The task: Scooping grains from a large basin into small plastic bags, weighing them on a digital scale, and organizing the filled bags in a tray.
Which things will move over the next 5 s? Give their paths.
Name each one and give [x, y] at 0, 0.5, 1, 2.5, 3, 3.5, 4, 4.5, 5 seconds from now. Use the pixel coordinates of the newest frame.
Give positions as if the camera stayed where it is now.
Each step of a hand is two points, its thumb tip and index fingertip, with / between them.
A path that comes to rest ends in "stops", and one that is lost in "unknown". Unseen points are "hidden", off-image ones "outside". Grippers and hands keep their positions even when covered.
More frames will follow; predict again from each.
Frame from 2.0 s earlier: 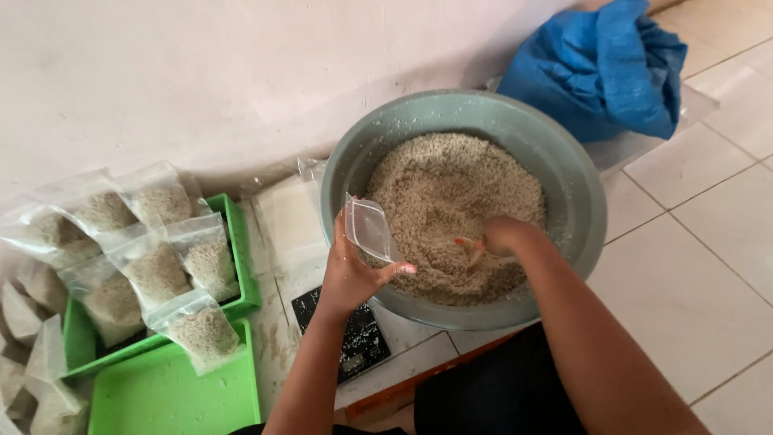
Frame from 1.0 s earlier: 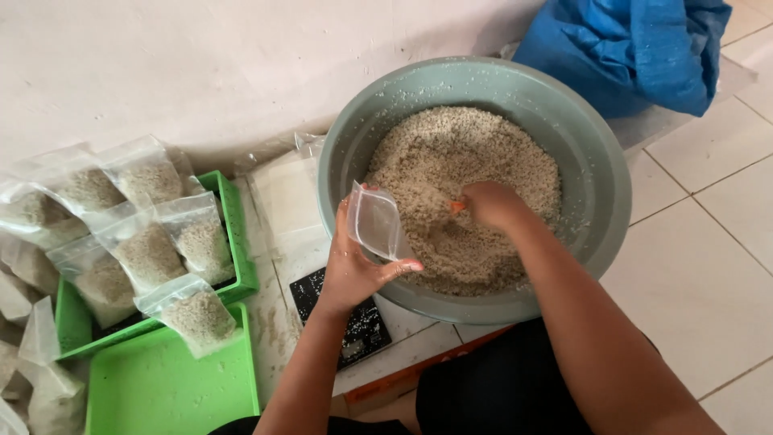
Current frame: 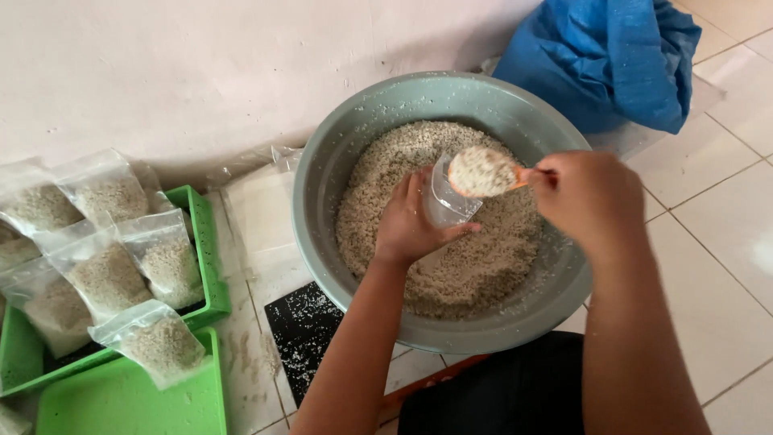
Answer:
orange plastic spoon: [507, 176] [465, 174] [485, 152] [458, 230] [478, 205] [526, 162] [479, 182] [473, 178] [528, 172]
small clear zip bag for grains: [449, 203] [436, 204] [428, 195] [365, 230] [397, 215] [447, 207] [444, 213] [439, 209] [422, 194]
left hand: [477, 231]/[430, 166] [463, 221]/[413, 167] [462, 216]/[407, 167] [412, 259]/[359, 197] [435, 242]/[389, 174] [472, 241]/[431, 170] [471, 238]/[424, 176] [463, 235]/[415, 182] [456, 219]/[399, 173]
right hand: [536, 175]/[540, 175] [476, 201]/[487, 184] [514, 168]/[514, 162] [468, 227]/[470, 234] [504, 203]/[495, 200] [564, 165]/[562, 160] [504, 180]/[500, 184] [490, 173]/[491, 175] [557, 169]/[555, 174]

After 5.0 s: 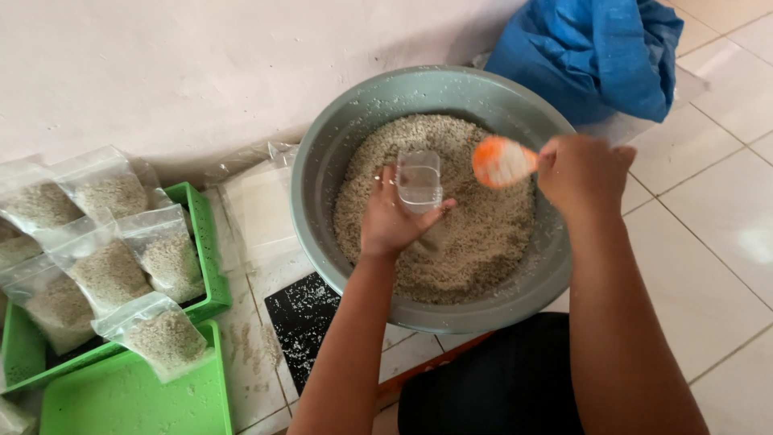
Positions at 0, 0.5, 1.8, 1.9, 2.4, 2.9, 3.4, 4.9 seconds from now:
orange plastic spoon: [522, 162] [490, 254] [451, 190] [448, 186] [471, 152] [497, 152] [467, 170] [455, 173]
small clear zip bag for grains: [419, 185] [410, 186] [374, 216] [376, 216] [396, 209] [445, 191] [442, 193] [372, 231]
left hand: [453, 208]/[396, 164] [447, 207]/[398, 166] [398, 250]/[352, 194] [400, 254]/[354, 194] [416, 244]/[371, 181] [467, 216]/[418, 165] [458, 221]/[414, 177] [391, 253]/[355, 213]
right hand: [550, 159]/[548, 164] [498, 246]/[503, 228] [472, 187]/[475, 182] [468, 185]/[471, 181] [504, 153]/[503, 143] [530, 147]/[532, 143] [482, 168]/[484, 170] [480, 182]/[471, 182]

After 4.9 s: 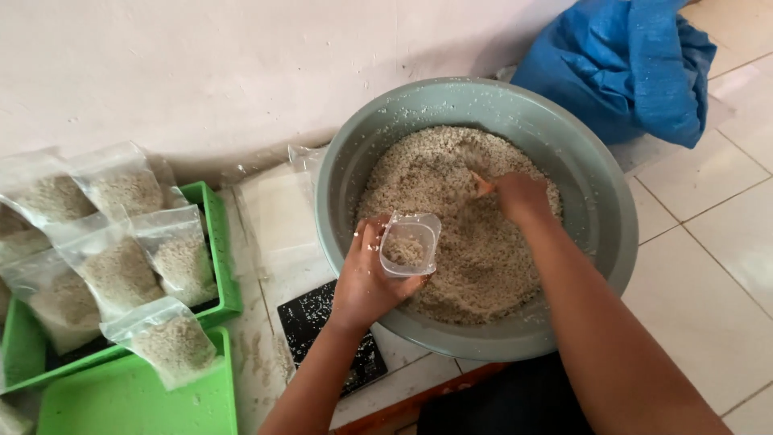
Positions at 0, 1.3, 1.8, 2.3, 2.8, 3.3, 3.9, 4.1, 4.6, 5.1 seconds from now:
orange plastic spoon: [483, 187] [509, 174] [511, 181] [508, 183] [480, 202] [538, 155] [506, 198] [477, 221] [514, 193] [530, 167]
small clear zip bag for grains: [408, 247] [444, 217] [445, 219] [447, 220] [443, 218] [442, 210] [422, 209] [426, 211] [448, 210] [450, 211]
left hand: [425, 271]/[392, 227] [473, 246]/[412, 192] [473, 247]/[408, 192] [472, 246]/[415, 196] [459, 243]/[412, 199] [457, 239]/[414, 200] [448, 229]/[399, 197] [450, 235]/[402, 198] [451, 248]/[413, 199] [460, 243]/[417, 196]
right hand: [509, 198]/[500, 197] [558, 169]/[549, 161] [562, 176]/[553, 168] [552, 173]/[541, 173] [514, 191]/[507, 197] [572, 165]/[572, 160] [528, 202]/[525, 202] [498, 218]/[498, 220] [543, 193]/[535, 189] [571, 171]/[567, 165]

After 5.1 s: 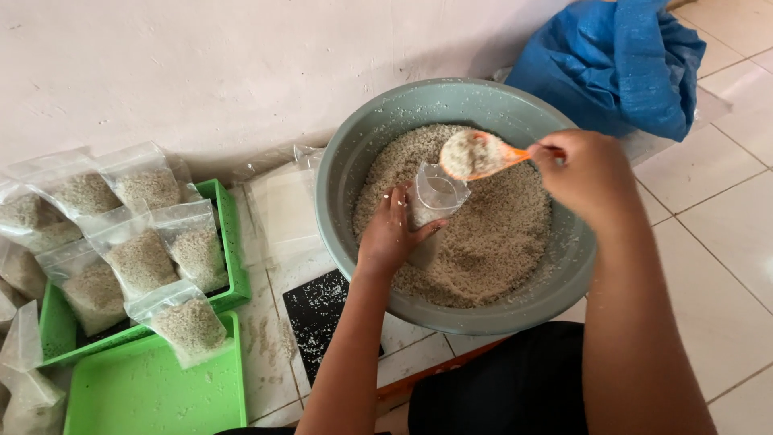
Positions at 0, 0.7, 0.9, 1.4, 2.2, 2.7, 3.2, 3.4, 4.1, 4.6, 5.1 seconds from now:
orange plastic spoon: [502, 155] [478, 169] [485, 164] [497, 150] [499, 159] [474, 214] [469, 206] [494, 212] stops
small clear zip bag for grains: [436, 199] [434, 207] [431, 205] [432, 194] [423, 198] [389, 203] [288, 312] [280, 332] [299, 339] [308, 339] [316, 337]
left hand: [445, 228]/[406, 186] [442, 226]/[406, 187] [442, 225]/[407, 186] [444, 221]/[400, 183] [436, 218]/[391, 187] [414, 222]/[362, 211] [315, 295]/[243, 293] [301, 320]/[248, 318] [297, 349]/[278, 308] [300, 339]/[288, 326] [295, 333]/[283, 340]
right hand: [539, 157]/[537, 153] [506, 169]/[507, 163] [515, 161]/[513, 158] [523, 160]/[518, 152] [530, 166]/[525, 156] [499, 218]/[500, 201] [460, 207]/[467, 178] [385, 236]/[380, 209] [329, 331]/[334, 328] [341, 321]/[345, 323] [348, 315]/[341, 302]

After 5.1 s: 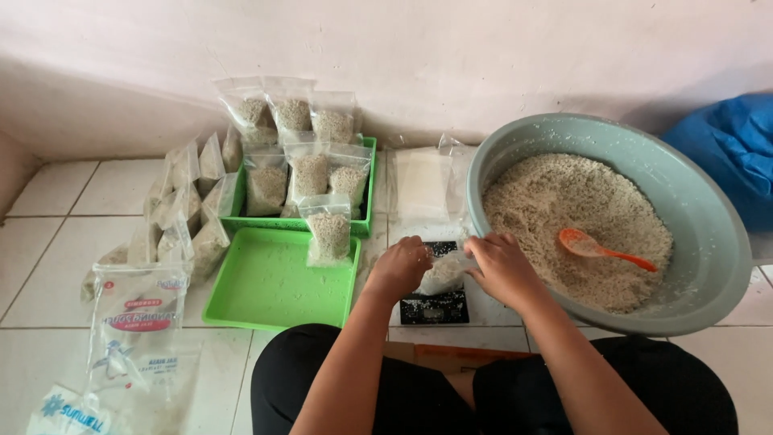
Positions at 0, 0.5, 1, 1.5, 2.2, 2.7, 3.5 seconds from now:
small clear zip bag for grains: [443, 273] [446, 276] [453, 272] [430, 277] [295, 251] [272, 237] [286, 223]
left hand: [428, 264]/[418, 265] [434, 265]/[428, 264] [447, 264]/[443, 263] [420, 258]/[417, 261] [283, 232]/[287, 228] [260, 217]/[266, 213] [418, 270]/[402, 259]
right hand: [471, 268]/[469, 256] [464, 266]/[468, 270] [472, 263]/[471, 262] [456, 263]/[462, 263] [400, 266]/[402, 267] [408, 266]/[417, 277] [439, 266]/[446, 252]

